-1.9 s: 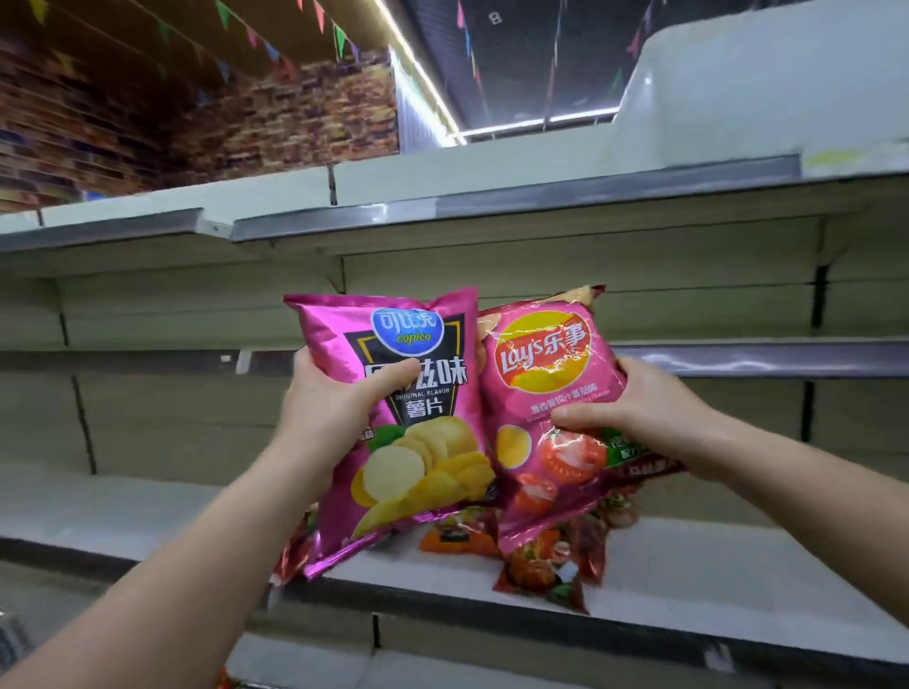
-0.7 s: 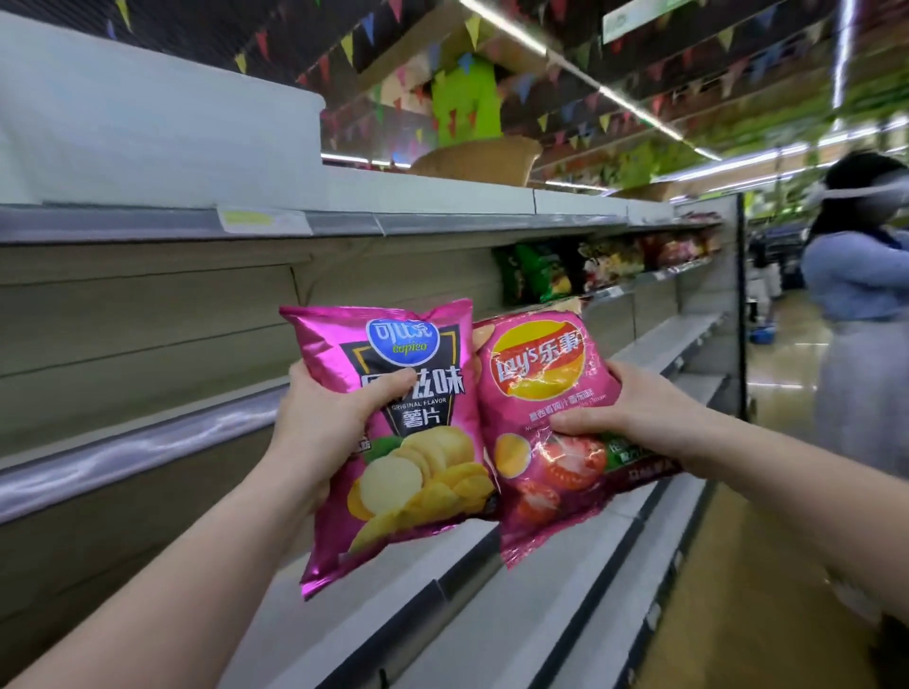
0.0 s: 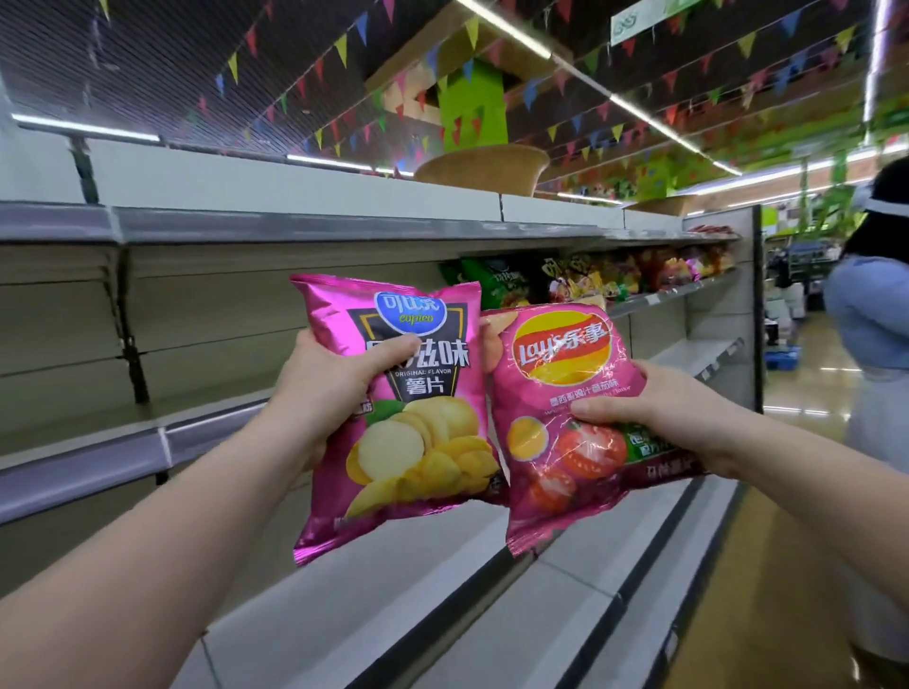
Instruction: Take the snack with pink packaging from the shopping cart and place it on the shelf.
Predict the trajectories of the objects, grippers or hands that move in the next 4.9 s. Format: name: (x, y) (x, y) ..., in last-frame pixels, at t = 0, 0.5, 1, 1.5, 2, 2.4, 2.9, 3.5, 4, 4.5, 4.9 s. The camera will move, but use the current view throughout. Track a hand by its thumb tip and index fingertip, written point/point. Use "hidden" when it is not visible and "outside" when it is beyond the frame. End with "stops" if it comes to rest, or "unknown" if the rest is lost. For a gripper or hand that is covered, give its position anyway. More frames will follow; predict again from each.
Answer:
magenta Copico chip bag: (401, 409) (447, 327) (493, 307) (527, 292) (526, 293) (505, 297) (457, 302) (450, 300) (451, 298) (468, 296) (484, 294)
pink Lay's tomato chip bag: (571, 412) (559, 340) (544, 297) (529, 291) (524, 294) (530, 290) (530, 290) (530, 290) (530, 290) (530, 290) hidden
left hand: (432, 346)/(392, 328) (454, 285)/(448, 294) (487, 275)/(480, 288) (502, 271)/(480, 289) (498, 273)/(480, 288) (479, 273)/(475, 288) (439, 288)/(441, 296) (437, 303)/(421, 299) (444, 302)/(440, 305) (421, 295)/(418, 291) (378, 317)/(387, 312)
right hand: (571, 417)/(571, 382) (561, 336)/(563, 326) (545, 290)/(542, 290) (531, 292)/(530, 284) (527, 294)/(527, 272) (505, 285)/(490, 278) (455, 299)/(452, 298) (458, 297)/(456, 285) (458, 302)/(453, 297) (446, 292)/(435, 286) (405, 317)/(385, 305)

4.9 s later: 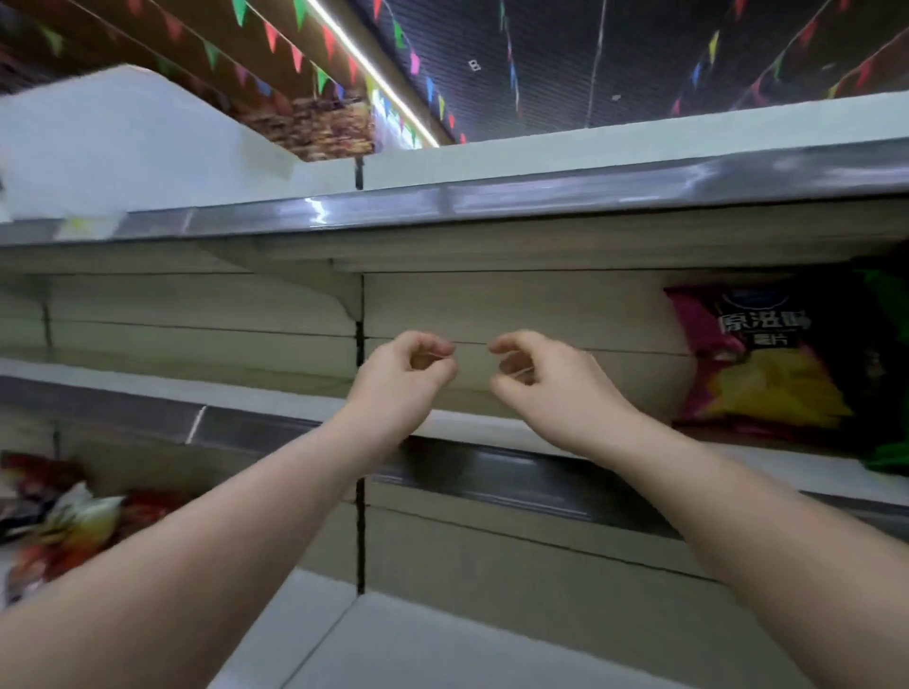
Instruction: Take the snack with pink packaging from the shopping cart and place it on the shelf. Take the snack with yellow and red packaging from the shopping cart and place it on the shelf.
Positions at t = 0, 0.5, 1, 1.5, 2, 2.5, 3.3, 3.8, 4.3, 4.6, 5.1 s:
left hand: (456, 357)/(460, 352) (27, 386)/(27, 383) outside outside outside outside outside outside outside outside outside
right hand: (484, 369)/(477, 338) (54, 387)/(55, 361) outside outside outside outside outside outside outside outside outside

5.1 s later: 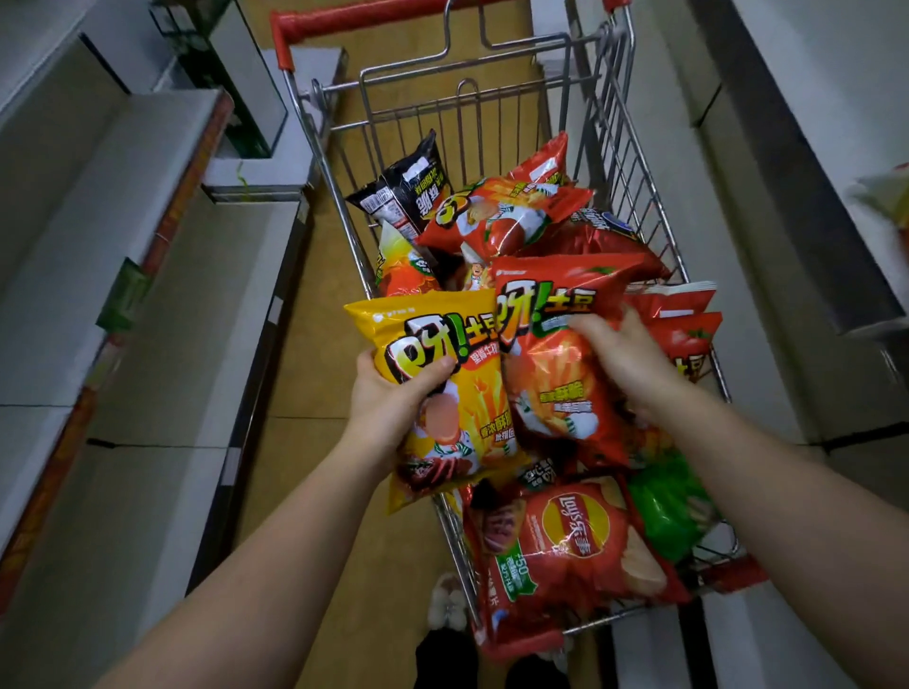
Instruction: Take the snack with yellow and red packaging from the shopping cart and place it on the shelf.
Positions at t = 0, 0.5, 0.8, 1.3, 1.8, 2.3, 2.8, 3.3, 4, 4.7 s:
yellow potato stick bag: (443, 395) (442, 392) (434, 320) outside hidden hidden hidden hidden hidden hidden
red tomato potato stick bag: (561, 355) (557, 361) (578, 283) outside hidden hidden hidden hidden hidden hidden
left hand: (453, 361)/(405, 342) (459, 350)/(391, 329) (469, 269)/(374, 253) outside unknown
right hand: (563, 310)/(583, 299) (522, 346)/(602, 290) (544, 270)/(625, 210) outside unknown

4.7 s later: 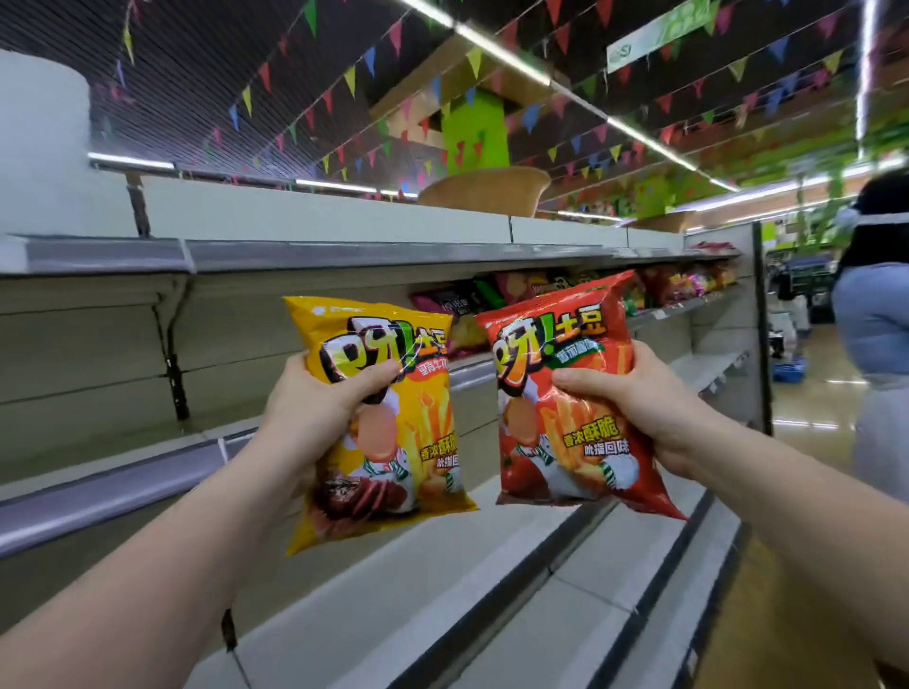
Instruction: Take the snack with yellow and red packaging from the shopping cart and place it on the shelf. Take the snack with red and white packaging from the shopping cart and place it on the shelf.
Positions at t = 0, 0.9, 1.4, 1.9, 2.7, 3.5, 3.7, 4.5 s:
yellow potato stick bag: (384, 419) (467, 335) (496, 317) (502, 315) (514, 315) (524, 314) (524, 314) hidden
red tomato potato stick bag: (571, 398) (508, 323) (486, 317) (504, 313) (475, 308) (475, 308) (475, 308) hidden
left hand: (412, 362)/(369, 353) (464, 304)/(445, 325) (475, 301)/(477, 315) (485, 294)/(478, 309) (490, 297)/(473, 323) (408, 315)/(415, 317) (354, 335)/(368, 337) unknown
right hand: (544, 381)/(560, 349) (495, 296)/(495, 309) (471, 295)/(466, 298) (500, 295)/(494, 295) (520, 305)/(511, 290) (447, 326)/(431, 325) (400, 342)/(382, 343) outside

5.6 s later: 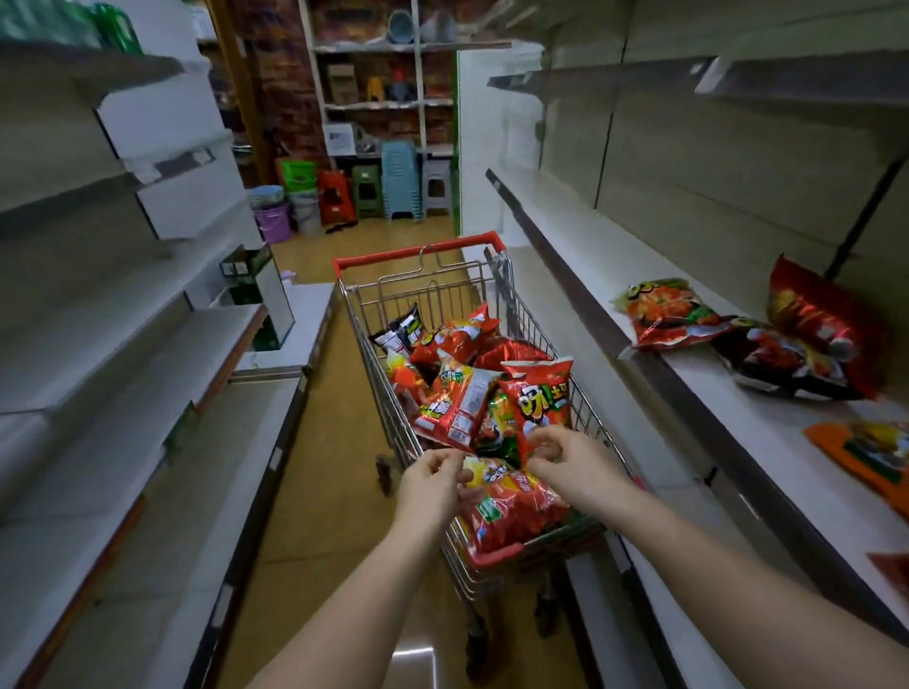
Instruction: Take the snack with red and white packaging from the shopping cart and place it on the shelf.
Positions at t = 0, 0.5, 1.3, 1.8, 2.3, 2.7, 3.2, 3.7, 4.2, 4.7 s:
red tomato potato stick bag: (540, 412) (540, 412) (537, 412) (507, 377) (477, 380) (474, 382) (466, 373) (457, 357) (463, 371) (457, 365)
red and white kimchi snack bag: (537, 369) (537, 369) (537, 369) (537, 369) (539, 384) (535, 384) (532, 367) (514, 388) (520, 389) (522, 382)
left hand: (458, 446)/(465, 450) (509, 395)/(515, 403) (540, 408)/(524, 400) (519, 396)/(498, 370) (490, 388)/(462, 367) (488, 393)/(457, 373) (478, 384)/(448, 365) (469, 372)/(439, 350) (476, 381)/(441, 362) (470, 376)/(440, 359)
right hand: (524, 454)/(520, 428) (556, 408)/(560, 397) (537, 404)/(552, 399) (520, 366)/(522, 365) (510, 397)/(550, 382) (514, 383)/(551, 379) (526, 365)/(547, 345) (519, 357)/(518, 363) (518, 355)/(524, 371) (508, 371)/(534, 359)

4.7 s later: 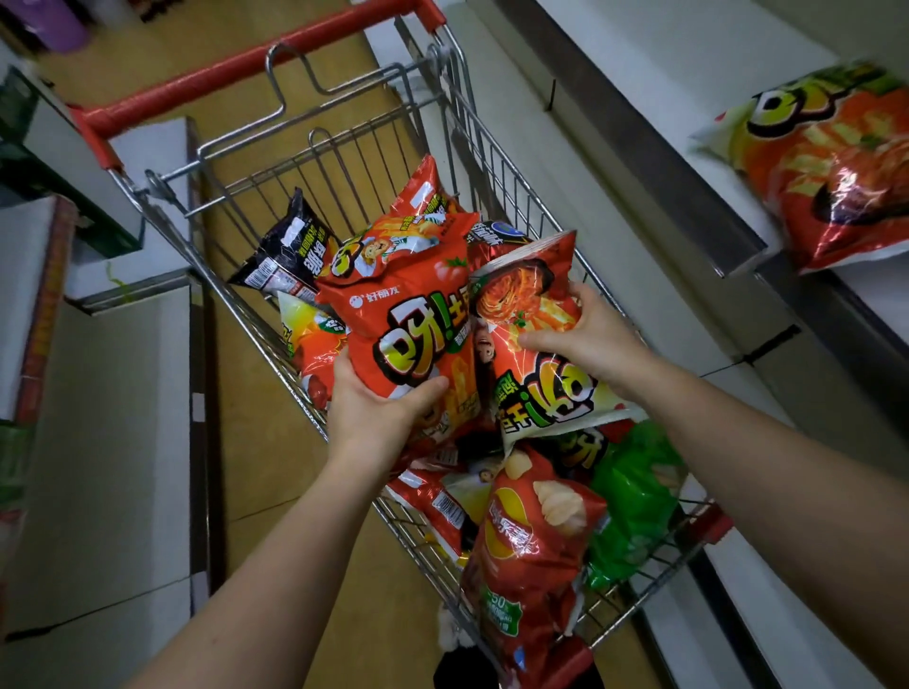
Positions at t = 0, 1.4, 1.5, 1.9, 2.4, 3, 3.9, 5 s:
red tomato potato stick bag: (412, 344) (365, 326) (370, 325) (376, 333) (339, 249) outside hidden hidden
red and white kimchi snack bag: (537, 341) (468, 346) (476, 340) (499, 321) (553, 194) hidden hidden hidden
left hand: (444, 378)/(374, 336) (402, 338)/(322, 300) (404, 337)/(330, 303) (412, 349)/(344, 317) (390, 254)/(293, 225) unknown
right hand: (513, 335)/(548, 285) (478, 369)/(482, 352) (492, 358)/(493, 346) (494, 331)/(500, 301) (524, 219)/(518, 162) outside unknown

